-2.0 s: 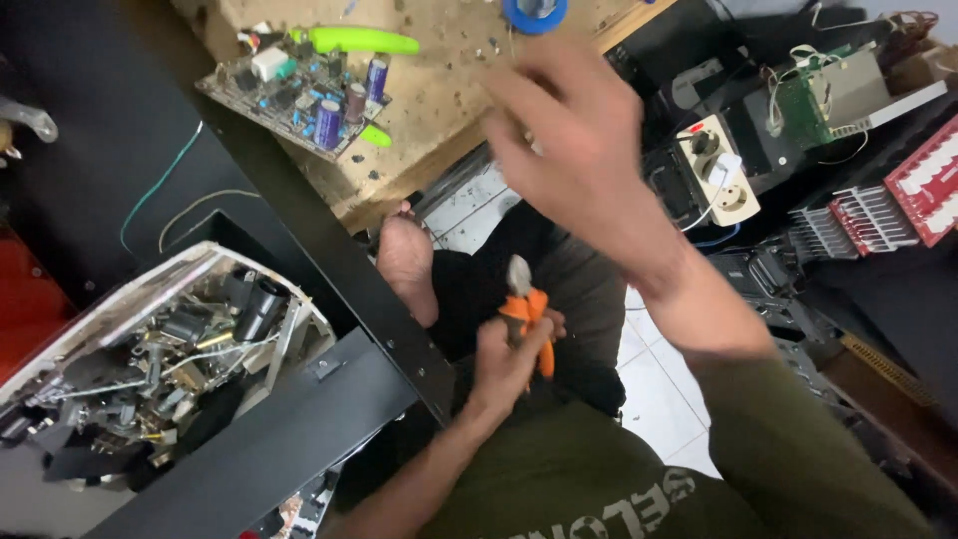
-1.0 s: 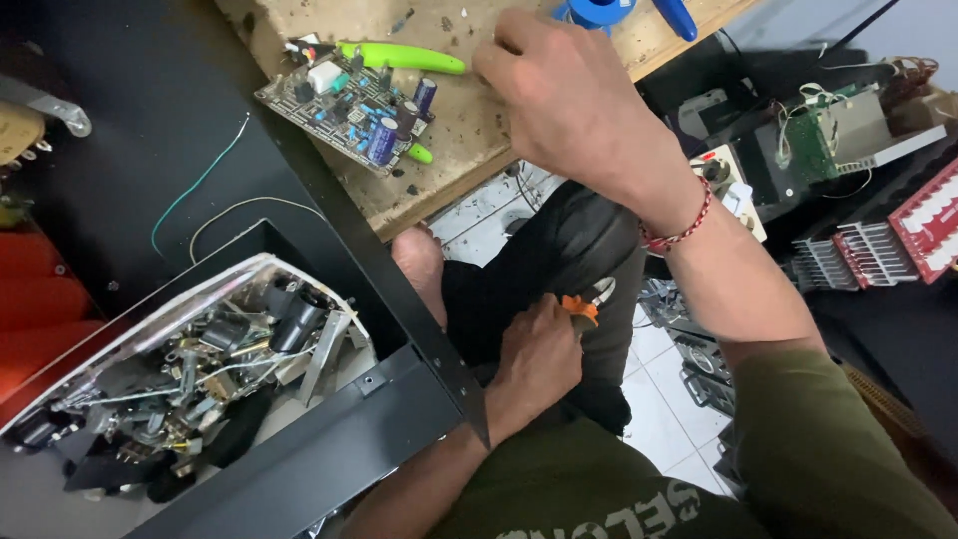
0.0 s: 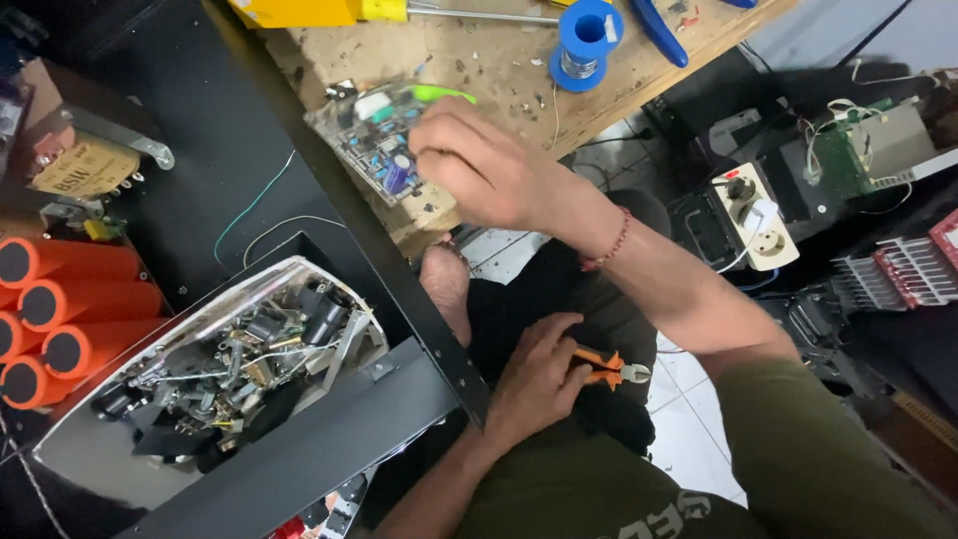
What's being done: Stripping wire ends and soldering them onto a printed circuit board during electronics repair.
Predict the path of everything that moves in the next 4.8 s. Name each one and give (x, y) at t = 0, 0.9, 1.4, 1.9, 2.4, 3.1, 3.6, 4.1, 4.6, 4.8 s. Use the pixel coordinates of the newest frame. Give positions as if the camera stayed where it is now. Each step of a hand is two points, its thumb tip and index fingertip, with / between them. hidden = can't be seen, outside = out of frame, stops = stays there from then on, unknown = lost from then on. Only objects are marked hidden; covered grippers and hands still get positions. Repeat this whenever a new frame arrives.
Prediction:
small blue circuit board with purple capacitors: (374, 138) (554, 426) outside outside outside outside outside (259, 497) (261, 419) (244, 395)
orange-handled cutting pliers: (606, 368) hidden hidden hidden (599, 402) stops
left hand: (584, 366)/(575, 358) (425, 456)/(555, 338) outside outside outside outside outside outside/(116, 524) (95, 476)/(198, 412) outside/(105, 430)
right hand: (451, 144)/(435, 173) (776, 457)/(806, 523) outside outside outside outside outside outside outside/(217, 476) (256, 479)/(248, 414)

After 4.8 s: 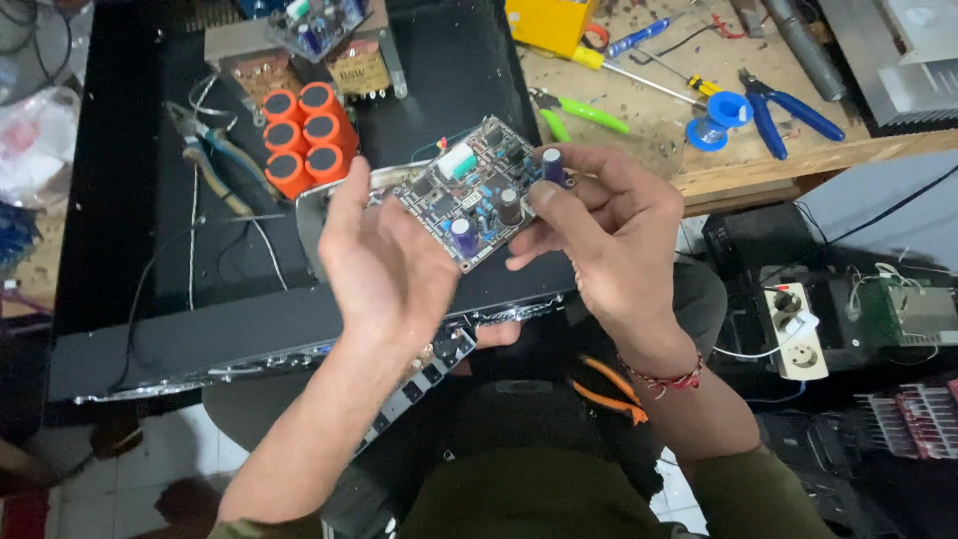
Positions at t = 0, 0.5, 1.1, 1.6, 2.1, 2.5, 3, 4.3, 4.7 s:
small blue circuit board with purple capacitors: (479, 192) (515, 156) (576, 167) (569, 162) (578, 162) (599, 192) (597, 204) (583, 206) (598, 212)
left hand: (368, 164)/(431, 156) (475, 217)/(477, 118) (549, 212)/(563, 163) (545, 217)/(555, 168) (548, 208)/(562, 183) (560, 239)/(580, 227) (559, 259)/(589, 249) (548, 264)/(573, 253) (578, 277)/(593, 269)
right hand: (538, 186)/(538, 160) (566, 147)/(571, 124) (610, 155)/(603, 130) (605, 150)/(601, 122) (608, 151)/(601, 130) (670, 224)/(668, 185) (654, 419)/(665, 438) unknown

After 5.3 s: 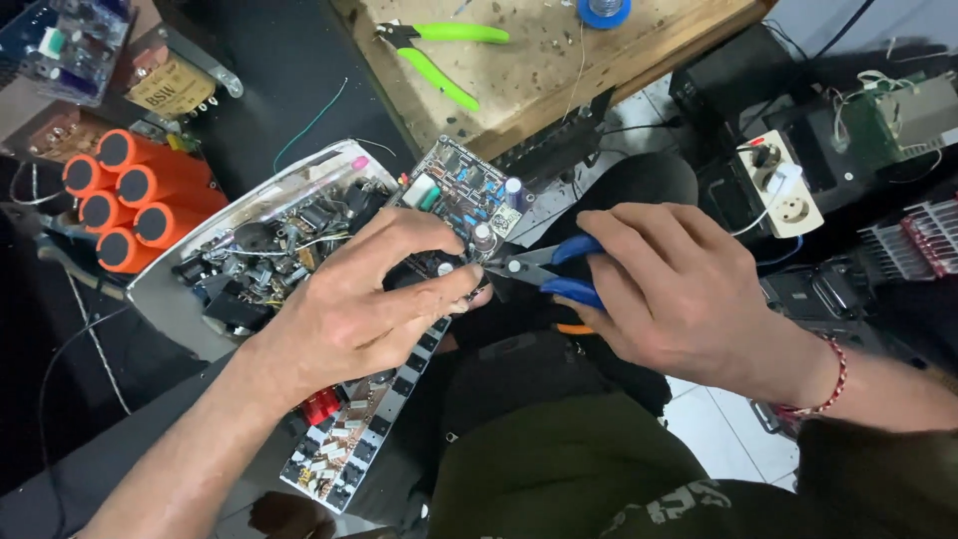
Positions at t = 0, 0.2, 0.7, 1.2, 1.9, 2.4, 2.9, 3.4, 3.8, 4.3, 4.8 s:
small blue circuit board with purple capacitors: (461, 202) (461, 202) (459, 204) (450, 206) (370, 240) (395, 260) (389, 232) (381, 227) (382, 232) (406, 272) (393, 256)
blue-handled flush cutters: (554, 269) (552, 273) (539, 276) (525, 283) (417, 358) (480, 283) (491, 264) (494, 268) (491, 294) (451, 373) (435, 367)
left hand: (443, 297)/(473, 279) (445, 295)/(472, 278) (442, 289)/(472, 278) (413, 248)/(457, 245) (312, 155)/(385, 142) (401, 177)/(427, 143) (383, 170)/(401, 118) (421, 268)/(421, 149) (417, 273)/(438, 163) (428, 320)/(459, 211) (446, 379)/(484, 317)
right hand: (551, 293)/(605, 261) (543, 304)/(593, 257) (536, 294)/(615, 280) (545, 279)/(617, 259) (480, 247)/(520, 298) (495, 243)/(550, 303) (505, 239)/(522, 300) (505, 238)/(552, 297) (512, 260)/(556, 319) (503, 321)/(549, 393) (508, 322)/(535, 409)

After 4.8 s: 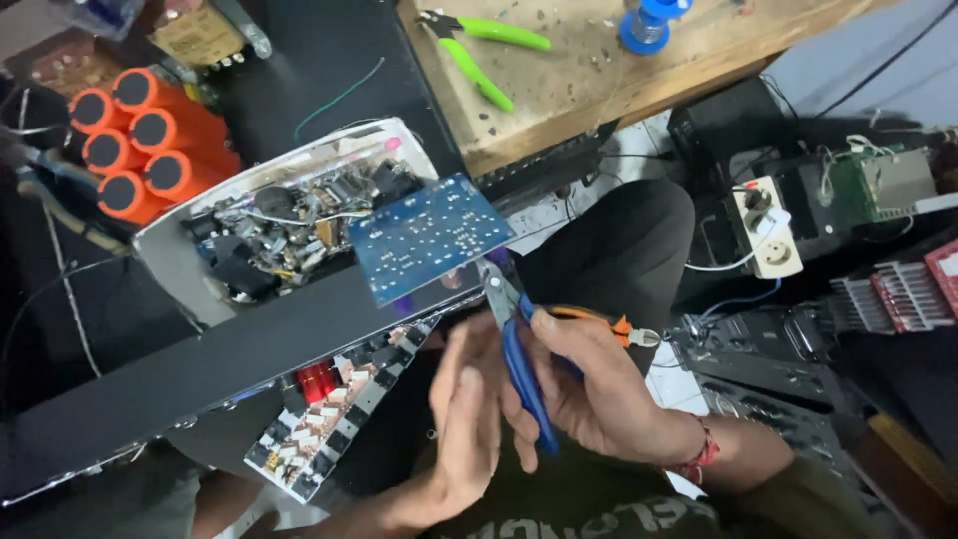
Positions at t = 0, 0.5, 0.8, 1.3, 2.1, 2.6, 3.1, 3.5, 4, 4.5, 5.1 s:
small blue circuit board with purple capacitors: (431, 238) (432, 237) (434, 239) (431, 237) (406, 227) stops
blue-handled flush cutters: (519, 344) (536, 343) (544, 338) (531, 355) (486, 360) (444, 344) (431, 335) (430, 332) (444, 341) (437, 345) (438, 347)
left hand: (470, 368)/(507, 312) (512, 329)/(575, 325) (518, 330)/(553, 360) (502, 335)/(572, 351) (476, 327)/(536, 368) (434, 305)/(493, 352) (420, 304)/(475, 346) (419, 304)/(468, 348) (436, 313)/(486, 357) (431, 319)/(473, 366) (433, 324)/(469, 378)
right hand: (540, 318)/(554, 407) (552, 312)/(543, 397) (577, 305)/(535, 351) (625, 290)/(621, 303) (466, 207)/(446, 191) (473, 190)/(446, 196) (484, 193)/(464, 189) (483, 192)/(462, 190) (487, 213)/(454, 212) (468, 241)/(449, 211) (471, 241)/(453, 220)

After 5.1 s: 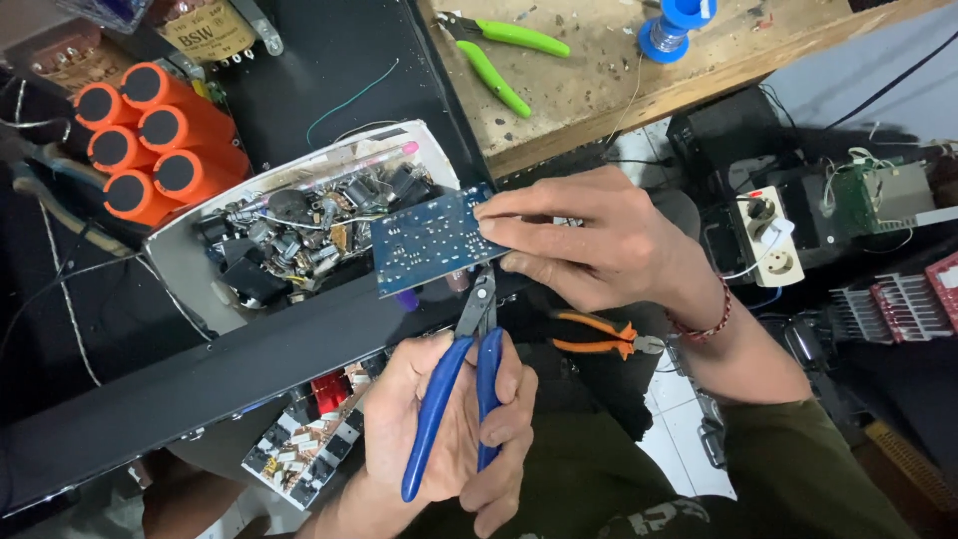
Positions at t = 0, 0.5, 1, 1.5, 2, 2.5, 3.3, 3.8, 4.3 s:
small blue circuit board with purple capacitors: (439, 240) (444, 243) (467, 231) (461, 232) (458, 237) stops
blue-handled flush cutters: (467, 364) (459, 370) (488, 357) (482, 364) stops
orange-handled soldering iron: hidden hidden hidden outside (707, 162) (696, 163) (695, 167) (695, 171) (694, 176)
left hand: (459, 340)/(501, 397) (465, 337)/(494, 394) (481, 327)/(526, 385) (473, 327)/(517, 386) (468, 332)/(512, 392) stops
right hand: (506, 257)/(487, 235) (582, 212)/(574, 161) unknown

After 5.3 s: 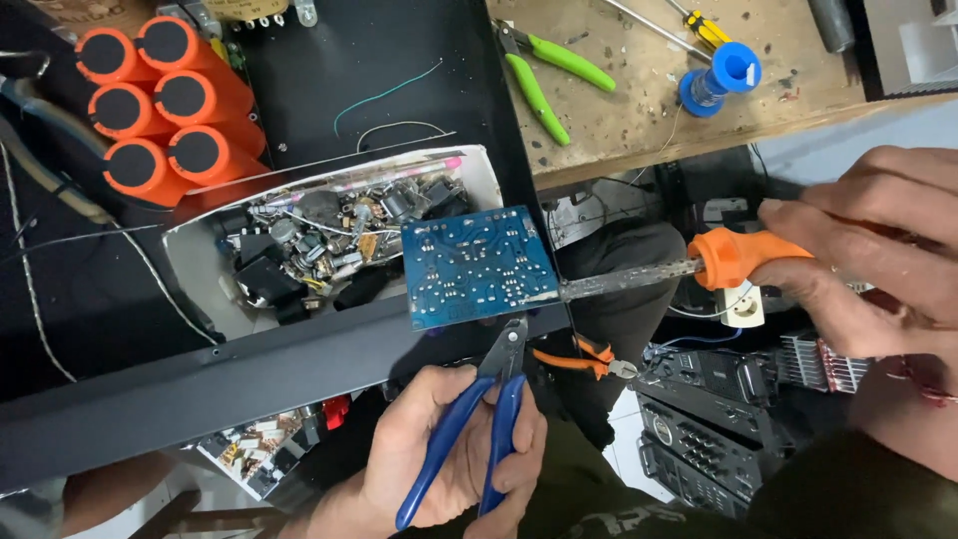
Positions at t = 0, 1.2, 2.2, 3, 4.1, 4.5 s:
blue-handled flush cutters: (486, 407) (474, 410) (478, 411) (474, 409) (465, 409) (464, 409)
orange-handled soldering iron: (729, 258) (720, 257) (710, 260) stops
right hand: (781, 299)/(753, 232) (763, 263)/(758, 222) (743, 283)/(746, 225) (742, 280)/(756, 231) (734, 290)/(759, 238) (737, 290)/(763, 237)

